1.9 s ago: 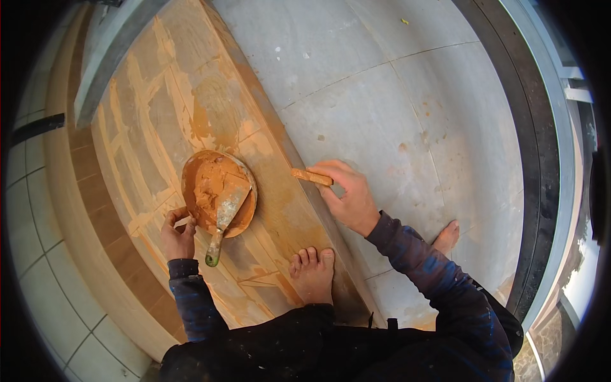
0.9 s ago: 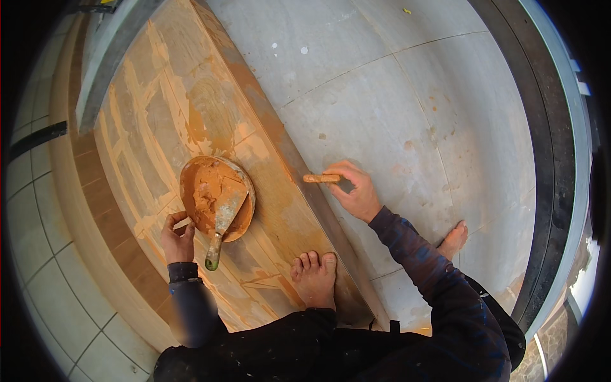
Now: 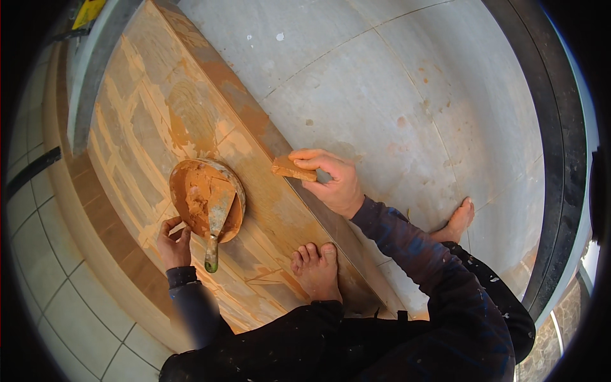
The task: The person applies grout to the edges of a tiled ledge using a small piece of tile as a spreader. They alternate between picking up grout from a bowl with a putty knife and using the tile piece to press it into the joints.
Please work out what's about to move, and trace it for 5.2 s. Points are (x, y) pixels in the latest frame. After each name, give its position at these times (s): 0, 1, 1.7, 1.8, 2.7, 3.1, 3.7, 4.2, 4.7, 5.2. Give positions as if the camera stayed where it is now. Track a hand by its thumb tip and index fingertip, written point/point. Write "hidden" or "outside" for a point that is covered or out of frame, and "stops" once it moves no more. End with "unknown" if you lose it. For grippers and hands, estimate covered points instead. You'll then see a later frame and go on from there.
small grout-covered tile spreader: (294, 170) (296, 164) (301, 182) (309, 193) (291, 184) (327, 175) (307, 189) (311, 157) (313, 167) (318, 177)
right hand: (304, 178)/(301, 162) (315, 174)/(300, 160) (316, 179)/(297, 167) (325, 192)/(307, 181) (306, 211)/(292, 201) (336, 185)/(325, 174) (322, 198)/(309, 182) (314, 164)/(309, 154) (320, 179)/(316, 165) (325, 189)/(319, 174)

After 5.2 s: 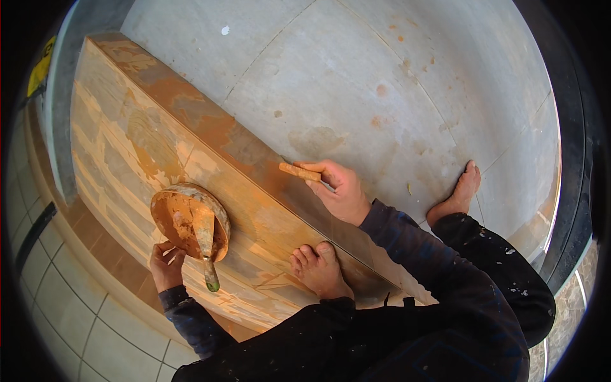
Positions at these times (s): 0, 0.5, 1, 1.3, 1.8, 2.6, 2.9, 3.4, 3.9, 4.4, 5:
small grout-covered tile spreader: (300, 172) (290, 168) (314, 179) (206, 224) (195, 234) (182, 244) (302, 152) (297, 161) (310, 157) (280, 198) (263, 231)
left hand: (182, 254)/(173, 246) (181, 252)/(172, 245) (176, 246)/(165, 236) (178, 241)/(169, 233) (194, 237)/(194, 231) (202, 245)/(202, 237) (181, 259)/(174, 252) (165, 250)/(158, 243) (163, 250)/(156, 243) stops
right hand: (310, 184)/(300, 169) (305, 176)/(294, 167) (317, 187)/(308, 174) (220, 228)/(202, 218) (199, 242)/(200, 236) (188, 240)/(187, 228) (300, 156)/(294, 150) (301, 164)/(302, 156) (307, 165)/(307, 158) (289, 201)/(281, 183) (283, 232)/(267, 213)

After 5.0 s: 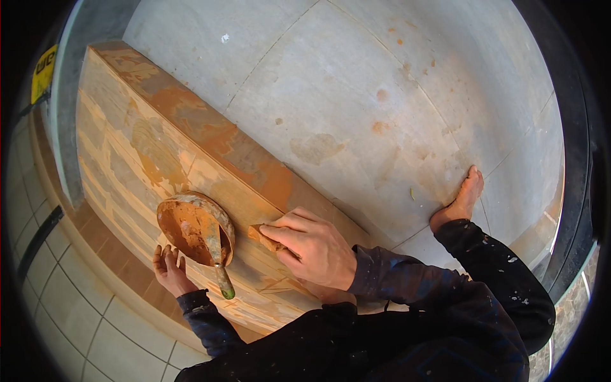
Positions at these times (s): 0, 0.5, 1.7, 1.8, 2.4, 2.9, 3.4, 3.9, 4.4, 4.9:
small grout-covered tile spreader: (265, 238) (305, 209) (317, 222) (307, 214) (317, 208) (320, 239) (331, 231) (343, 248) (356, 266) (344, 258)
left hand: (166, 251)/(159, 246) (165, 251)/(157, 245) (163, 248)/(155, 243) (162, 246)/(155, 240) (159, 243)/(151, 238) (160, 245)/(152, 240) (159, 253)/(152, 248) (162, 259)/(154, 253) (160, 259)/(153, 253) (155, 243)/(148, 237)
right hand: (285, 239)/(269, 220) (316, 208)/(301, 199) (334, 226)/(318, 216) (327, 219)/(308, 211) (328, 218)/(320, 200) (340, 244)/(322, 231) (346, 238)/(337, 236) (253, 200)/(244, 196) (369, 266)/(355, 262) (352, 267)/(340, 248)

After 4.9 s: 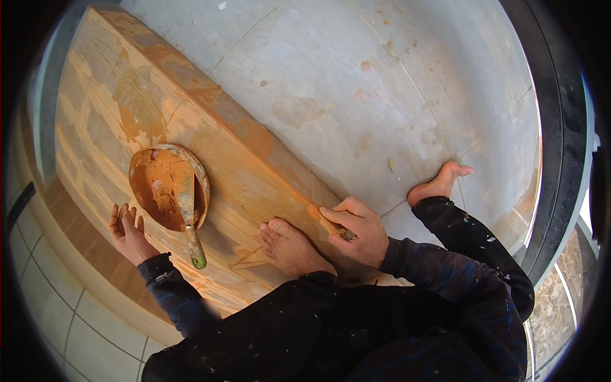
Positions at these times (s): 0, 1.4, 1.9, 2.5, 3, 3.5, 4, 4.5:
small grout-covered tile spreader: (325, 221) (317, 196) (320, 184) (324, 170) (333, 178) (325, 195) (326, 169) (322, 185)
left hand: (124, 211)/(116, 206) (120, 200)/(111, 194) (120, 199)/(112, 193) (121, 201)/(114, 195) (129, 204)/(120, 198) (136, 203)/(130, 194) stops
right hand: (333, 231)/(321, 208) (327, 204)/(320, 192) (306, 177)/(314, 185) (322, 177)/(324, 175) (335, 189)/(331, 182) (338, 206)/(323, 192) (335, 181)/(327, 168) (329, 194)/(321, 181)

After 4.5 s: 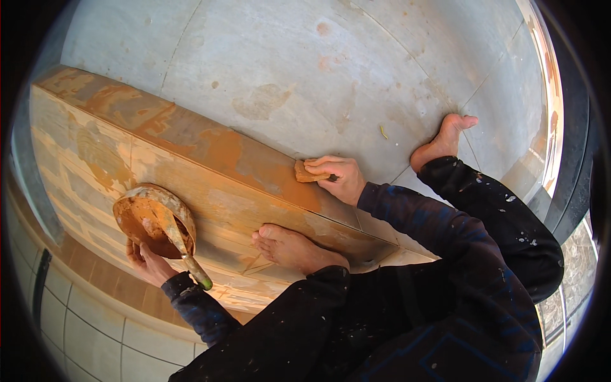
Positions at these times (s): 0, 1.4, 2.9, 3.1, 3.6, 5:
small grout-covered tile spreader: (310, 172) (305, 156) (305, 144) (307, 153) (311, 159) hidden
right hand: (321, 179)/(308, 167) (311, 165)/(316, 168) (307, 150)/(307, 151) (312, 159)/(308, 153) (319, 169)/(311, 163) (354, 176)/(319, 166)

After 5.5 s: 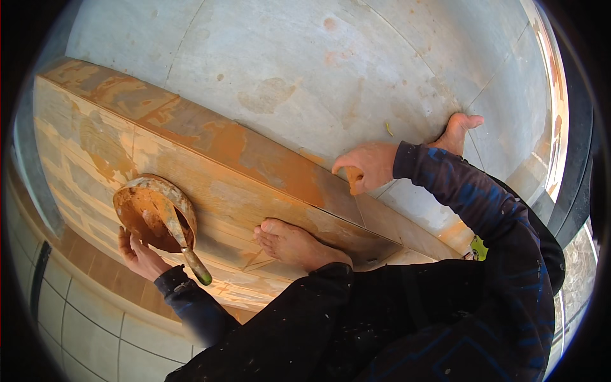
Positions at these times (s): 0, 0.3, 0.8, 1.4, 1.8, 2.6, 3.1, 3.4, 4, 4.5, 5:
small grout-covered tile spreader: (354, 179) (314, 164) (312, 166) (341, 217) (312, 210) (274, 179) (348, 225) (466, 262) (418, 223) (366, 261) (282, 247)
round bowl of orange grout: (155, 213) (155, 213) (155, 213) (155, 213) (155, 213) (155, 213) (155, 213) (155, 213) (155, 198) (254, 226) (299, 260)
green-handled putty knife: (182, 244) (182, 244) (182, 244) (182, 244) (182, 244) (182, 244) (182, 244) (182, 244) (181, 221) (276, 270) (319, 309)
left hand: (131, 235)/(122, 227) (134, 231)/(125, 224) (133, 227)/(124, 219) (207, 184)/(192, 168) (222, 185)/(204, 162) (220, 184)/(192, 159) (221, 174)/(193, 153) (214, 171)/(192, 155) (176, 212)/(192, 189) (287, 241)/(297, 228) (324, 278)/(306, 278)
right hand: (360, 183)/(339, 170) (330, 178)/(319, 163) (324, 173)/(312, 162) (354, 225)/(338, 215) (334, 215)/(314, 206) (295, 185)/(275, 175) (354, 220)/(337, 217) (475, 272)/(472, 265) (423, 230)/(427, 215) (377, 265)/(371, 250) (304, 245)/(295, 246)

